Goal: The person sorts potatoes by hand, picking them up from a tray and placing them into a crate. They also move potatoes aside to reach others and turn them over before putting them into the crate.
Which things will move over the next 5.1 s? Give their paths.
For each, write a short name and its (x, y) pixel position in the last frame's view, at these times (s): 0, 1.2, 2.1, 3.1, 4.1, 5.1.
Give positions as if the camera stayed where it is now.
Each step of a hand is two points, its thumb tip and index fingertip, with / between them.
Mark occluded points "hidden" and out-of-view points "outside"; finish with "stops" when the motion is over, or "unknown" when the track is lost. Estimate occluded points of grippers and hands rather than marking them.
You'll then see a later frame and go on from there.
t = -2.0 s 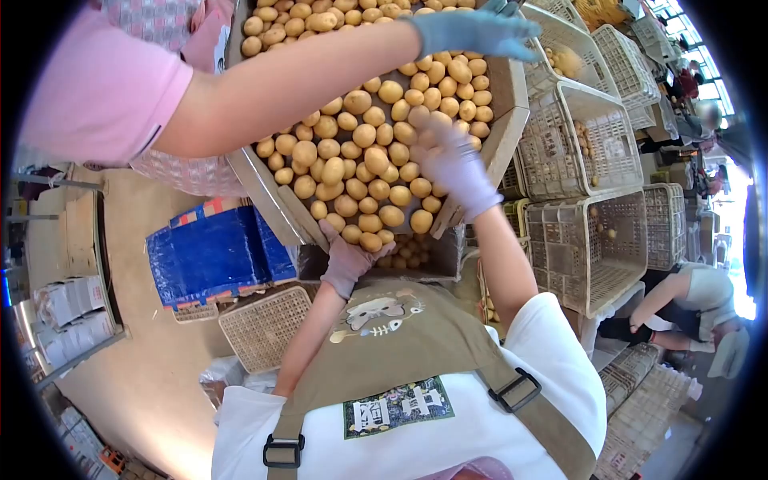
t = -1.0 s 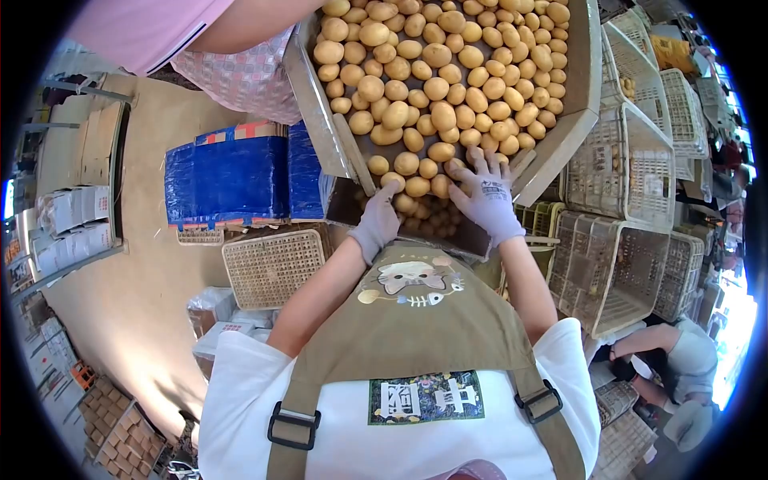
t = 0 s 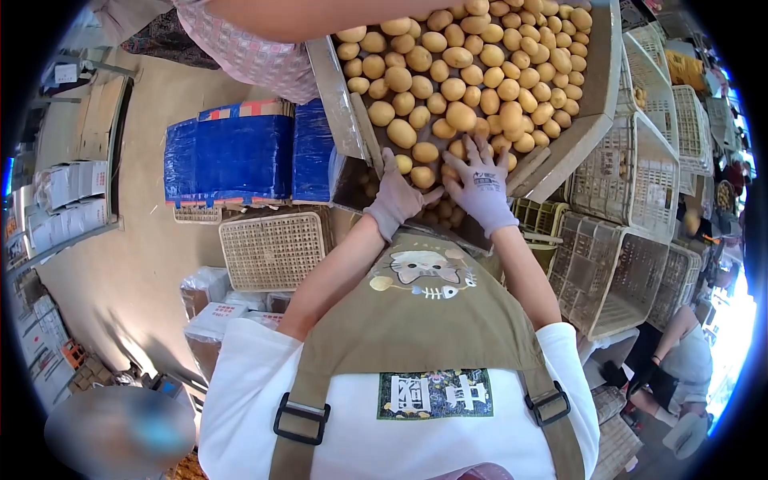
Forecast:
left hand: (385, 148)/(421, 147) (405, 156)/(434, 162) (395, 154)/(424, 155) (395, 157)/(434, 154) (402, 153)/(440, 150) (388, 155)/(421, 157)
right hand: (447, 172)/(446, 152) (599, 248)/(604, 235) (462, 202)/(464, 180) (439, 178)/(438, 156) (548, 215)/(562, 199) (457, 160)/(465, 130)

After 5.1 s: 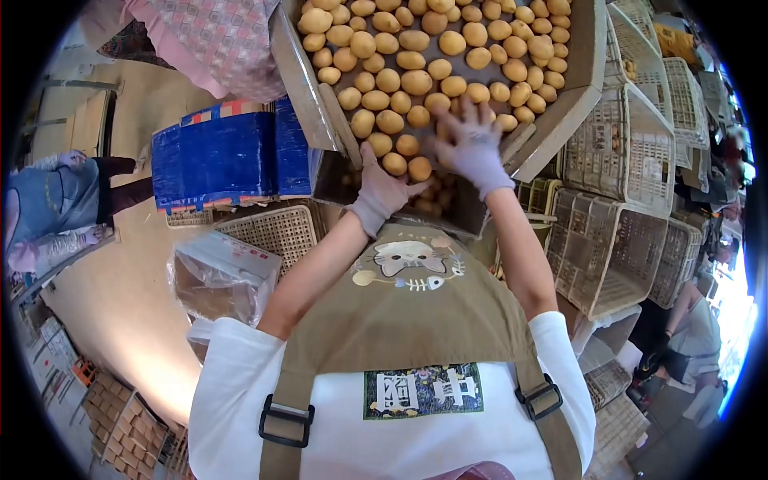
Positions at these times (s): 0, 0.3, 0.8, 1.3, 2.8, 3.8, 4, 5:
left hand: (365, 142)/(401, 141) (376, 145)/(405, 144) (364, 136)/(412, 129) (366, 131)/(412, 132) (397, 141)/(404, 130) (365, 129)/(411, 129) (365, 127)/(412, 125) (413, 152)/(412, 128)
right hand: (436, 141)/(443, 109) (415, 149)/(413, 124) (442, 104)/(441, 88) (477, 117)/(473, 95) (438, 73)/(431, 58) (503, 69)/(499, 51) (555, 55)/(563, 33) (477, 31)/(474, 26)

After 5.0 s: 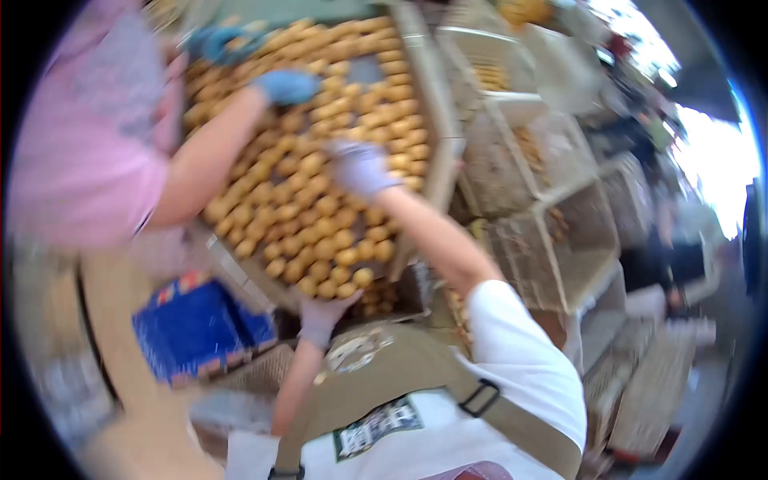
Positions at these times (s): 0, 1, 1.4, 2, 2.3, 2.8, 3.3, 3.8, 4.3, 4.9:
large oblong potato: hidden hidden hidden hidden hidden hidden (351, 262) (321, 283) (488, 257) hidden
yellow potato: hidden hidden (488, 130) (491, 207) hidden hidden hidden hidden hidden hidden
left hand: (327, 285)/(325, 261) (312, 284)/(320, 261) (288, 282)/(324, 262) (291, 280)/(324, 264) (292, 277)/(325, 262) (292, 281)/(322, 263) (289, 281)/(325, 262) (292, 283)/(324, 262) (291, 280)/(323, 260) (293, 277)/(325, 265)
right hand: (332, 160)/(329, 156) (320, 151)/(319, 143) (466, 136)/(470, 121) (493, 210)/(501, 187) (488, 278)/(489, 262) (391, 215)/(384, 206) (397, 237)/(392, 230) (322, 305)/(322, 271) (438, 330)/(431, 285) (404, 238)/(408, 221)

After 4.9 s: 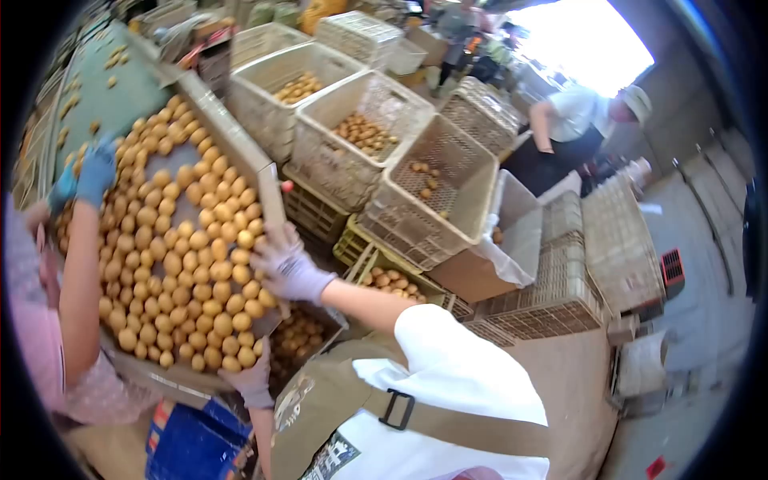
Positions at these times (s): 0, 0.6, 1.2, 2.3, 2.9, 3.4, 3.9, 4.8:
left hand: (216, 362)/(235, 337) (223, 359)/(245, 336) (240, 356)/(247, 344) (212, 369)/(240, 340) stops
right hand: (265, 276)/(259, 261) (267, 276)/(262, 266) (241, 332)/(230, 318) (200, 339)/(185, 335) (225, 354)/(211, 344) (252, 355)/(235, 341) (217, 307)/(210, 298) (211, 313)/(199, 302)

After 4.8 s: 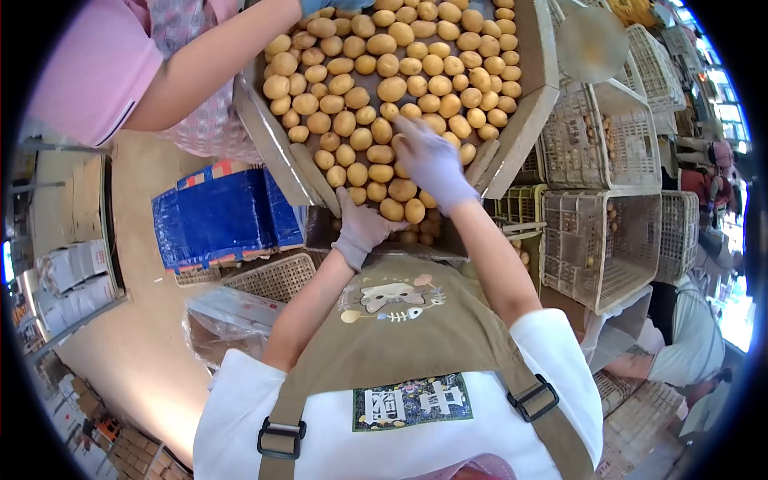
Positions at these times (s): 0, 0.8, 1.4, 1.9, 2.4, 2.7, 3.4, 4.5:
right hand: (403, 142)/(399, 121) (603, 155)/(623, 144) (476, 187)/(476, 173) (454, 86)/(466, 78) (486, 161)/(489, 141) (402, 170)/(400, 150) (483, 158)/(489, 149) (482, 174)/(493, 148)

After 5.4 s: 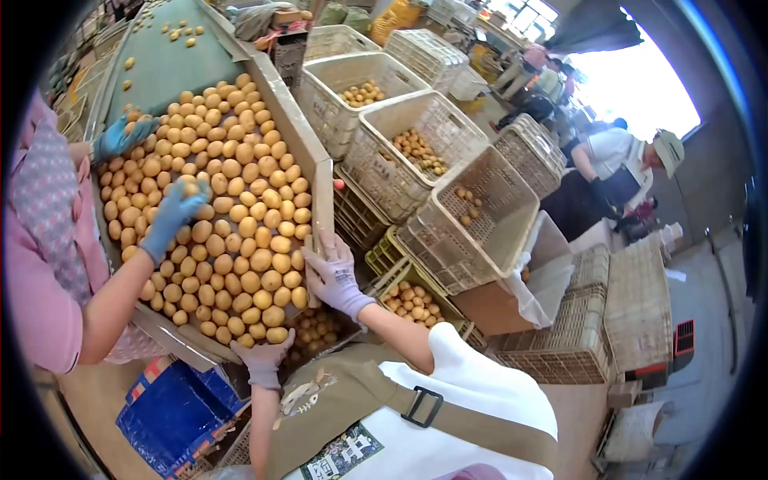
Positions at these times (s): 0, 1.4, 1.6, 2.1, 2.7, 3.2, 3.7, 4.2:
left hand: (231, 329)/(259, 312) (232, 343)/(250, 317) (237, 336)/(256, 317) (223, 338)/(247, 313) (226, 336)/(248, 310) (225, 337)/(249, 315) (234, 332)/(254, 315) (263, 330)/(255, 310)
right hand: (311, 272)/(303, 251) (267, 331)/(248, 315) (255, 318)/(241, 305) (188, 291)/(177, 282) (439, 205)/(447, 194) (286, 215)/(284, 210) (273, 214)/(266, 206) (308, 247)/(305, 221)

